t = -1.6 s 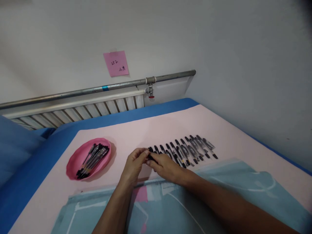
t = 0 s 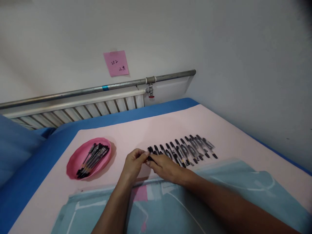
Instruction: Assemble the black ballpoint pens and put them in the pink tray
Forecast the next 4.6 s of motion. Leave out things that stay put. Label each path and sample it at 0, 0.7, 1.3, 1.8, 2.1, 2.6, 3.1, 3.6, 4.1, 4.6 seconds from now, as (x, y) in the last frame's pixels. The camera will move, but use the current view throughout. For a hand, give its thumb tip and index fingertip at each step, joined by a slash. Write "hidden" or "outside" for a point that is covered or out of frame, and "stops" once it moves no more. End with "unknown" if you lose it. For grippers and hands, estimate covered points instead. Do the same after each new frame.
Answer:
black ballpoint pen with clear barrel: (152, 159) (152, 158) (154, 151) (153, 153) (153, 154) (153, 154) (151, 158) stops
black and clear pen cap: hidden hidden hidden hidden hidden (145, 156) (134, 144) (135, 143) (139, 144) (139, 144)
left hand: (149, 152)/(147, 156) (146, 150)/(144, 154) (150, 156)/(153, 152) (150, 164)/(153, 159) (147, 157)/(149, 157) (146, 158)/(143, 158) (139, 146)/(136, 148) (139, 145)/(137, 147) (143, 146)/(140, 147) (142, 147)/(140, 147)
right hand: (147, 161)/(147, 165) (148, 159)/(151, 163) (151, 153)/(156, 159) (150, 155)/(155, 161) (150, 156)/(156, 161) (149, 157)/(156, 162) (149, 160)/(155, 164) (149, 162)/(146, 161) (148, 163)/(143, 159) (148, 162)/(143, 159)

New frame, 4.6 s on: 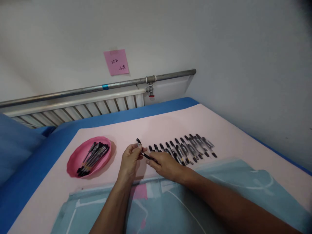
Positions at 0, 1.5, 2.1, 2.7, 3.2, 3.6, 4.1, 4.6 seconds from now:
black ballpoint pen with clear barrel: (150, 158) (148, 154) (147, 153) (146, 153) (144, 153) (111, 147) (104, 154) (99, 155)
black and clear pen cap: (139, 142) (137, 146) (136, 146) (136, 146) (133, 143) (113, 139) (109, 145) (106, 149)
left hand: (143, 145)/(140, 146) (145, 147)/(141, 151) (143, 145)/(142, 150) (144, 145)/(142, 150) (139, 144)/(139, 147) (118, 140)/(118, 138) (110, 147)/(110, 149) (103, 152)/(103, 150)
right hand: (148, 160)/(144, 157) (147, 158)/(150, 156) (150, 157)/(151, 159) (150, 156)/(152, 161) (148, 159)/(148, 163) (148, 160)/(148, 164) stops

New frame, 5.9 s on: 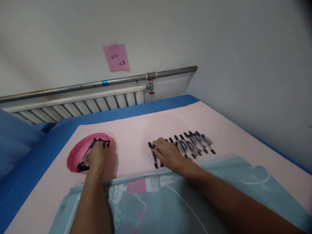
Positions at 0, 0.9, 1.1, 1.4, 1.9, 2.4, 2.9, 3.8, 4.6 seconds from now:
black ballpoint pen with clear barrel: (102, 149) (103, 147) (103, 147) (103, 148) (107, 145) stops
black and clear pen cap: (107, 144) (107, 143) (107, 143) (107, 143) (110, 140) stops
left hand: (106, 146)/(105, 144) (106, 145)/(106, 145) (106, 145)/(106, 145) (106, 146)/(106, 144) (109, 143)/(109, 143) (112, 143)/(111, 143) stops
right hand: (155, 148)/(153, 149) (155, 152)/(156, 152) stops

